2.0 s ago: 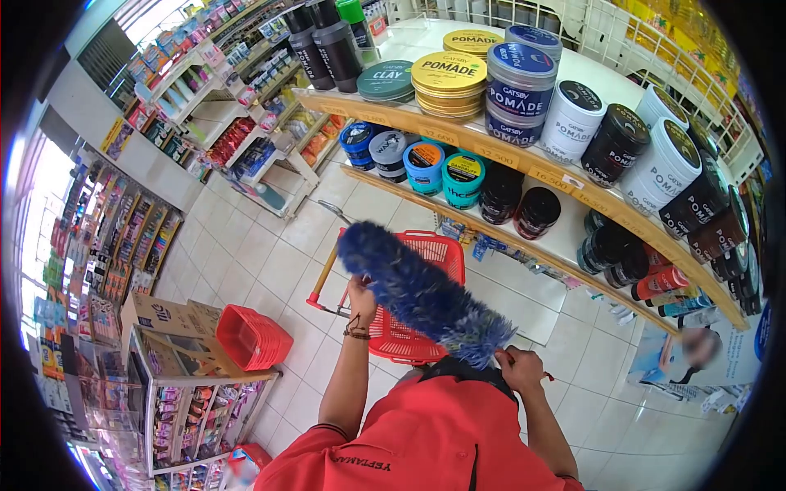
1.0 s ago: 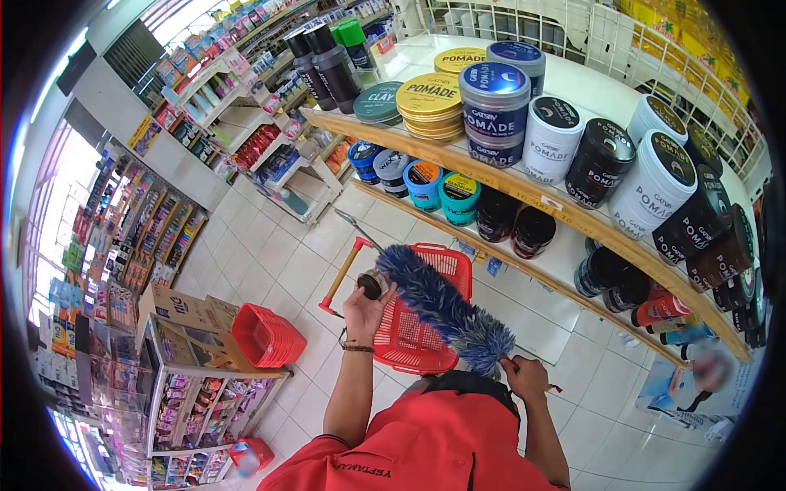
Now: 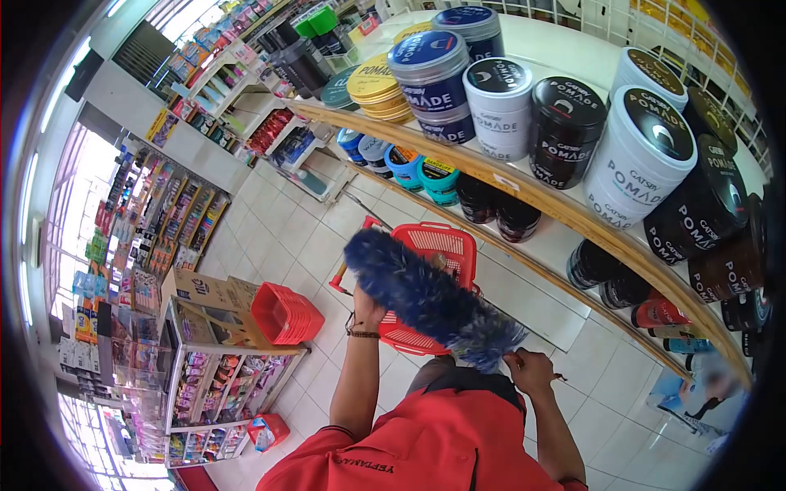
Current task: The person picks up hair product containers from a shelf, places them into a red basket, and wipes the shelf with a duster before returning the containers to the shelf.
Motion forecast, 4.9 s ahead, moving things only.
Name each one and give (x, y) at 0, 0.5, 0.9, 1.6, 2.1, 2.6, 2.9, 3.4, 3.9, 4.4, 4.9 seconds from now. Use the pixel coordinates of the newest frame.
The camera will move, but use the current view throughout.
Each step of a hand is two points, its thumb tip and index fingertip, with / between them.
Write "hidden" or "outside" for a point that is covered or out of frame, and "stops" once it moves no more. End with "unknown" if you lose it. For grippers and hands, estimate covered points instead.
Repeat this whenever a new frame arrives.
blue fluffy duster: (432, 300) (437, 308) (431, 305) (425, 285) (404, 286) (401, 288) (434, 291) (470, 314) (487, 301) (497, 298) (493, 294)
small black-lidded pomade jar: hidden hidden hidden (364, 266) (363, 267) (362, 269) (361, 270) (459, 271) (518, 242) (564, 218) (564, 218)
left hand: (363, 265)/(381, 258) (392, 291)/(383, 266) (397, 290)/(382, 267) (374, 275)/(352, 253) (346, 263)/(355, 253) (338, 257)/(353, 253) (343, 258)/(362, 259) (466, 304)/(473, 251) (585, 226)/(593, 193) (513, 240)/(538, 196) (505, 241)/(541, 188)
right hand: (506, 356)/(515, 362) (508, 356)/(518, 363) (505, 356)/(515, 363) (477, 360)/(488, 372) (442, 369)/(455, 381) (440, 368)/(450, 378) (460, 364)/(471, 375) (495, 365)/(501, 380) (514, 371)/(516, 384) (520, 370)/(521, 386) (514, 366)/(514, 382)

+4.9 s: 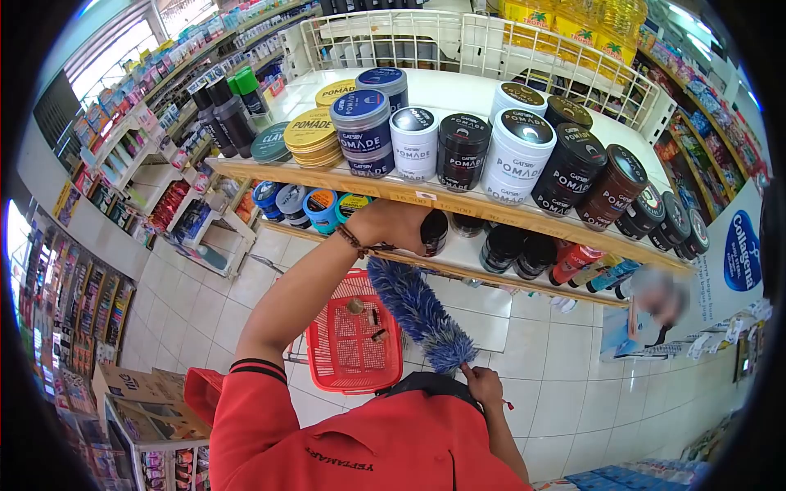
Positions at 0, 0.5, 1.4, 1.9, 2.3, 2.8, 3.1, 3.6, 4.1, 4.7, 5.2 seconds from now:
blue fluffy duster: (420, 313) (432, 323) (436, 322) (418, 312) (421, 312) (431, 308) (422, 312) (432, 312) (442, 315) stops
left hand: (425, 252)/(443, 204) (499, 267)/(498, 209) (435, 248)/(420, 191) (383, 237)/(388, 194) (383, 242)/(388, 194) (323, 235)/(292, 212) (327, 237)/(298, 219) (357, 241)/(335, 228) (386, 256)/(370, 237) (386, 258)/(372, 238) (392, 238)/(405, 192)

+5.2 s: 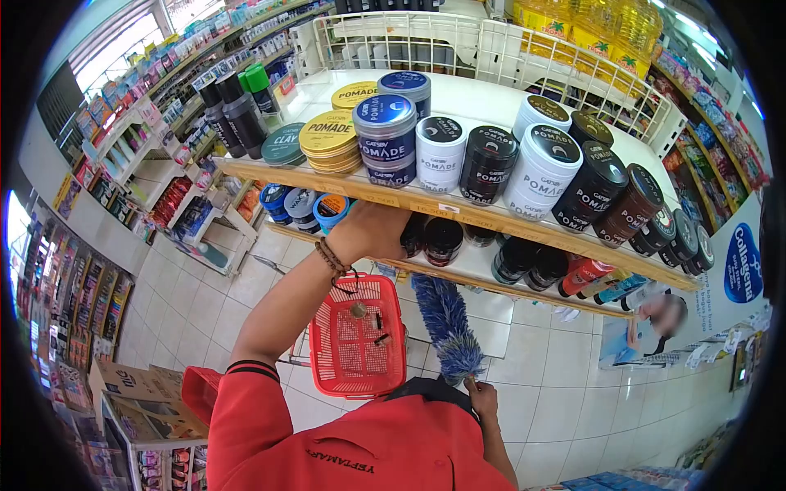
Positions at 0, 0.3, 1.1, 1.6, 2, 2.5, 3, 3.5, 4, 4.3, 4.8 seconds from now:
left hand: (405, 247)/(420, 199) (410, 248)/(421, 203) (421, 185)/(436, 174) (419, 195)/(428, 180) (367, 239)/(368, 189) (363, 238)/(365, 191) (371, 196)/(365, 154) (377, 195)/(364, 179) (376, 184)/(369, 165) (396, 171)/(389, 151) (375, 173)/(371, 153)
right hand: (466, 380)/(472, 393) (466, 379)/(471, 389) (465, 379)/(471, 390) (467, 381)/(473, 390) (468, 386)/(473, 397) (463, 384)/(471, 395) (466, 384)/(474, 396) (465, 389)/(473, 402) (458, 393)/(468, 405) (455, 392)/(464, 404) (453, 393)/(461, 404)

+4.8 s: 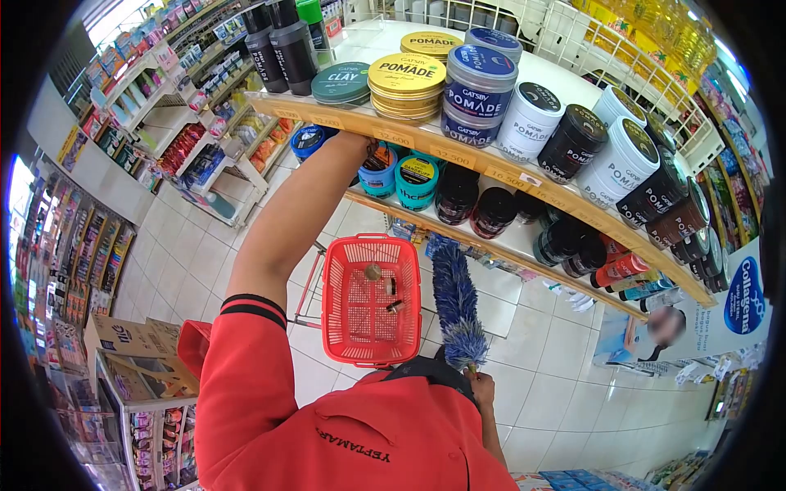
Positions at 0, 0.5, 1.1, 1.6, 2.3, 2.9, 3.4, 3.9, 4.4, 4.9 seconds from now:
blue fluffy duster: (456, 303) (454, 305) (477, 338) (424, 311) (379, 323) (402, 306) (382, 310) (390, 309) (404, 303) (401, 300)
small black-lidded pomade jar: (395, 306) (395, 306) (394, 304) (362, 296) (353, 294) (343, 292) (345, 292) (348, 291) (350, 290) (345, 275)
left hand: (430, 130)/(427, 109) (424, 127)/(422, 111) (395, 304)/(384, 298) (366, 301)/(354, 286) (345, 310)/(332, 291) (351, 303)/(340, 277) (352, 303)/(346, 286) (355, 307)/(345, 287) (357, 298)/(341, 276) (334, 277)/(341, 259)
right hand: (465, 369)/(470, 382) (465, 372)/(471, 384) (480, 397)/(485, 412) (478, 363)/(489, 377) (463, 363)/(474, 371) (471, 366)/(480, 373) (461, 364)/(471, 368) (461, 361)/(470, 370) stops

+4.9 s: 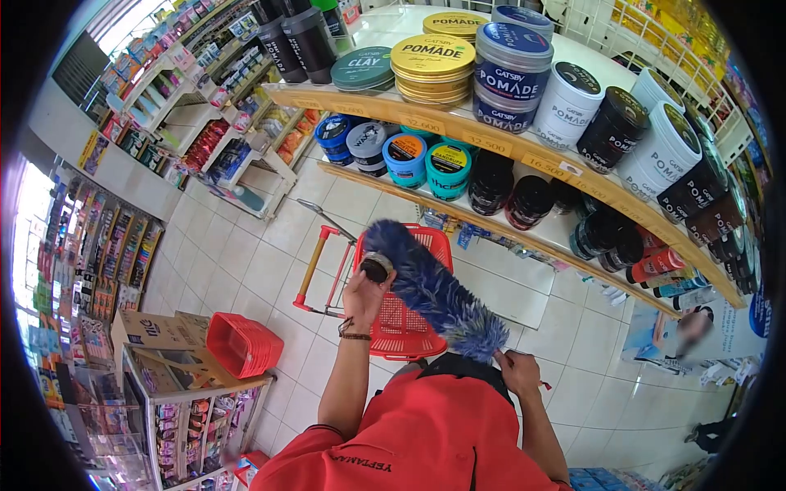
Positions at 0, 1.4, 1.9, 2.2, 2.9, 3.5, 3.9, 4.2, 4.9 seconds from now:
blue fluffy duster: (434, 292) (437, 281) (426, 264) (437, 261) (426, 260) (409, 266) (396, 260) (387, 257) (385, 254)
small black-lidded pomade jar: (376, 268) hidden hidden (443, 349) (445, 367) (437, 369) (429, 360) (420, 356) (404, 354)
left hand: (364, 270)/(371, 251) (390, 270)/(390, 263) (457, 338)/(447, 318) (453, 351)/(440, 323) (455, 365)/(442, 347) (447, 368)/(432, 349) (438, 366)/(423, 337) (429, 364)/(417, 332) (414, 361)/(402, 331)
right hand: (496, 353)/(503, 364) (485, 348)/(492, 337) (453, 324)/(458, 331) (451, 324)/(450, 323) (445, 335)/(445, 333) (436, 342)/(437, 340) (424, 334)/(424, 332) (418, 328)/(419, 328) (413, 330)/(415, 326)

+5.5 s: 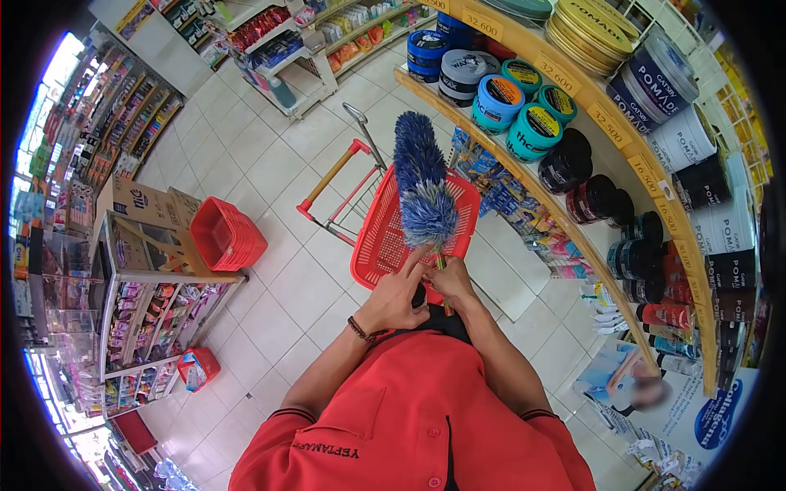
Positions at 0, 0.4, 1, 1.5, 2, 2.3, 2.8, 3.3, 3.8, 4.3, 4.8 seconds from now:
blue fluffy duster: (424, 183) (426, 184) (431, 185) (431, 185) (430, 184) (433, 183) (397, 236) (427, 243) (450, 248) (456, 229) (432, 232)
small black-lidded pomade jar: (418, 295) (419, 294) (407, 289) (407, 291) (414, 294) (407, 282) (388, 254) (370, 229) (387, 215) (374, 203) (370, 212)
left hand: (419, 307)/(424, 271) (424, 306)/(430, 270) (421, 299)/(415, 252) (420, 299)/(413, 261) (425, 302)/(423, 262) (410, 278)/(406, 258) (378, 242)/(384, 225) (390, 242)/(377, 209) (403, 233)/(386, 196) (383, 223)/(373, 192) (355, 202)/(373, 198)
right hand: (417, 267)/(428, 268) (423, 269)/(431, 268) (432, 270)/(434, 267) (430, 271)/(432, 264) (429, 273)/(432, 266) (435, 267)/(438, 266) (480, 305)/(483, 313) (494, 318)/(501, 326) (498, 323)/(502, 335) (503, 319)/(506, 330) (495, 320)/(498, 327)

